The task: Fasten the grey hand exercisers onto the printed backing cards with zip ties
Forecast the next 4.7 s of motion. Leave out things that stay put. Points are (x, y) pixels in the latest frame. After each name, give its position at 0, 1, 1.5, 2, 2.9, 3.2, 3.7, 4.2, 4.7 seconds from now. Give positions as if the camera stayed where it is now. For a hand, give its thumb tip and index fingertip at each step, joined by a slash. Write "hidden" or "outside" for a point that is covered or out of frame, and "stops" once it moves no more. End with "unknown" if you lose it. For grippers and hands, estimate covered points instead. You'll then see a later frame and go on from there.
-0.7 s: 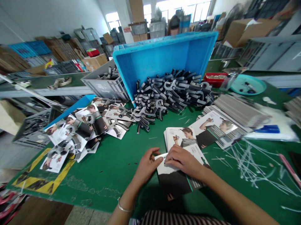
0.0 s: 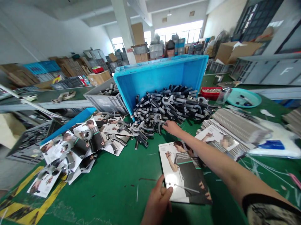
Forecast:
printed backing card: (180, 173) (181, 184) (199, 186) (187, 181) (189, 181) (189, 181) (189, 181) (186, 179) (186, 178)
grey hand exerciser: (159, 125) (176, 168) (187, 151) (184, 172) (184, 172) (184, 172) (184, 172) (182, 168) (182, 173)
white zip tie: (186, 188) hidden hidden (199, 196) (199, 196) (199, 196) (199, 196) (200, 199) (180, 195)
left hand: (172, 187)/(167, 175) (167, 174)/(167, 158) unknown
right hand: (164, 127)/(165, 126) (195, 183)/(183, 174) (199, 155)/(192, 149) (195, 179)/(191, 170) (186, 171)/(187, 174) (185, 175)/(188, 179) (185, 169)/(185, 173) (187, 165)/(183, 155) (187, 202)/(183, 199)

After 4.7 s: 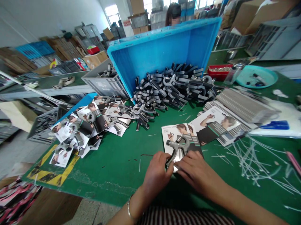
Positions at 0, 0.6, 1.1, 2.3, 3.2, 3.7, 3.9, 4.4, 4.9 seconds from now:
printed backing card: (182, 153) (181, 152) (183, 153) (183, 153) (181, 150) (111, 126) (92, 119) stops
grey hand exerciser: (179, 149) (178, 146) (180, 148) (180, 148) (177, 145) (108, 126) (89, 121) stops
printed backing card: (177, 133) (177, 133) (177, 133) (177, 133) (177, 133) (177, 133) (177, 133) (182, 150) (181, 149)
white zip tie: (175, 165) (176, 157) (177, 158) (176, 160) (173, 158) hidden hidden hidden hidden
white zip tie: hidden hidden hidden hidden hidden hidden hidden (241, 157) (240, 134)
right hand: (181, 170)/(178, 168) (181, 156)/(180, 156) (180, 159)/(181, 162) (178, 160)/(181, 163) (177, 162)/(177, 165) (220, 170)/(216, 156) (223, 195)/(216, 176) (243, 161)/(240, 161) (247, 130)/(244, 133)

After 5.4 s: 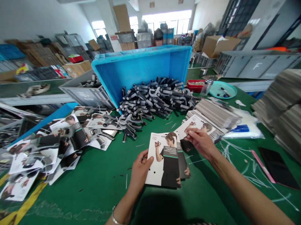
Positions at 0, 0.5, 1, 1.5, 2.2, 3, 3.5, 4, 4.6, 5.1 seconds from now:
printed backing card: (163, 160) (152, 161) (150, 162) (153, 165) (154, 161) (152, 153) (151, 152) (151, 153) (151, 150) (152, 156)
white zip tie: (185, 133) (154, 149) (152, 152) (151, 156) (153, 154) (153, 148) (151, 149) (152, 150) (153, 150) (157, 153)
left hand: (155, 156)/(152, 150) (143, 160)/(140, 155) (147, 161)/(149, 159) (151, 164)/(151, 162) (146, 176)/(152, 166) (149, 160)/(148, 163) (147, 158)/(146, 160) (146, 157)/(146, 159) (147, 154)/(145, 145) (147, 158)/(147, 150)
right hand: (190, 131)/(188, 130) (155, 146)/(154, 147) (151, 155)/(150, 157) (155, 156)/(151, 158) (157, 154)/(154, 154) (157, 150)/(152, 150) (158, 153)/(152, 152) (158, 154)/(152, 152) (154, 152)/(154, 152) (161, 154)/(160, 156)

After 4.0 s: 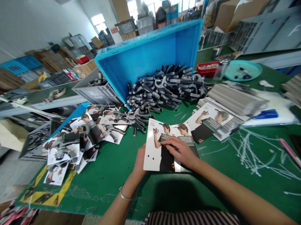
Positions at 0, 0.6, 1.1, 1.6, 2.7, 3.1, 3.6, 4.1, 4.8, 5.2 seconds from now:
printed backing card: (161, 146) (160, 143) (163, 149) (164, 147) (184, 165) (177, 159) (171, 155) (173, 156) stops
white zip tie: (161, 143) (163, 143) (167, 145) hidden hidden hidden hidden hidden hidden hidden
white zip tie: hidden hidden hidden (243, 145) (187, 136) (170, 142) (156, 144) (156, 145) (158, 148) (158, 149)
left hand: (156, 150)/(157, 151) (157, 147)/(154, 138) (157, 151)/(157, 143) (153, 152)/(154, 146) (163, 148)/(167, 149) (158, 144)/(163, 145) (148, 150)/(153, 150) (156, 171)/(160, 171) (158, 155)/(159, 149) (157, 155)/(157, 149)
right hand: (168, 146)/(162, 145) (164, 145)/(164, 144) (171, 146)/(171, 148) (239, 144)/(240, 145) (193, 136)/(190, 134) (175, 144)/(170, 141) (155, 145)/(154, 147) (157, 146)/(156, 147) (159, 146)/(155, 149) (159, 151)/(156, 150)

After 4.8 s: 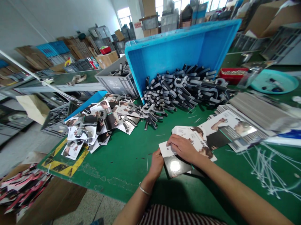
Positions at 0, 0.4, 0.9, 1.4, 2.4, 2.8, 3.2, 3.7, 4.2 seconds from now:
printed backing card: (186, 155) (186, 156) (187, 155) (186, 163) (190, 155) (191, 156) stops
grey hand exerciser: hidden hidden hidden hidden (189, 140) (188, 144) (190, 148) stops
white zip tie: (170, 146) (170, 146) (168, 148) (174, 163) (179, 160) (190, 164) (196, 166) stops
left hand: (169, 152)/(170, 147) (169, 152)/(168, 147) (158, 144)/(161, 143) (166, 152)/(168, 145) (176, 142)/(176, 132) (177, 145)/(180, 139) (180, 150)/(183, 145) (188, 143)/(189, 142) (187, 142)/(189, 141)
right hand: (173, 144)/(168, 146) (172, 148)/(169, 147) (168, 148)/(168, 149) (173, 130)/(171, 129) (207, 146)/(201, 152) (206, 147)/(199, 155) (207, 155)/(209, 160) (191, 144)/(191, 147) (191, 149)/(191, 151)

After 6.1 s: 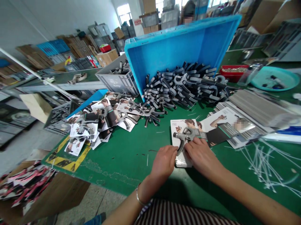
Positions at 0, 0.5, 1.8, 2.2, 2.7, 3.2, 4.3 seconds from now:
printed backing card: (189, 148) (189, 147) (193, 145) (195, 144) (155, 133) (80, 117) (71, 141)
grey hand exerciser: (184, 139) (186, 136) (194, 136) (197, 135) (158, 131) (90, 113) (80, 135)
printed backing card: (184, 127) (184, 127) (184, 127) (184, 127) (184, 127) (184, 127) (197, 140)
white zip tie: hidden hidden hidden hidden hidden (254, 159) (204, 147)
left hand: (176, 153)/(179, 149) (177, 150)/(179, 149) (184, 153)/(184, 155) (190, 160)/(185, 147) (144, 147)/(143, 140) (141, 127)/(141, 123) (193, 152)/(191, 149)
right hand: (186, 150)/(186, 154) (185, 151)/(184, 152) (188, 154)/(189, 154) (188, 151)/(188, 152) (244, 156)/(245, 156) (251, 159)/(255, 163) (203, 150)/(201, 154)

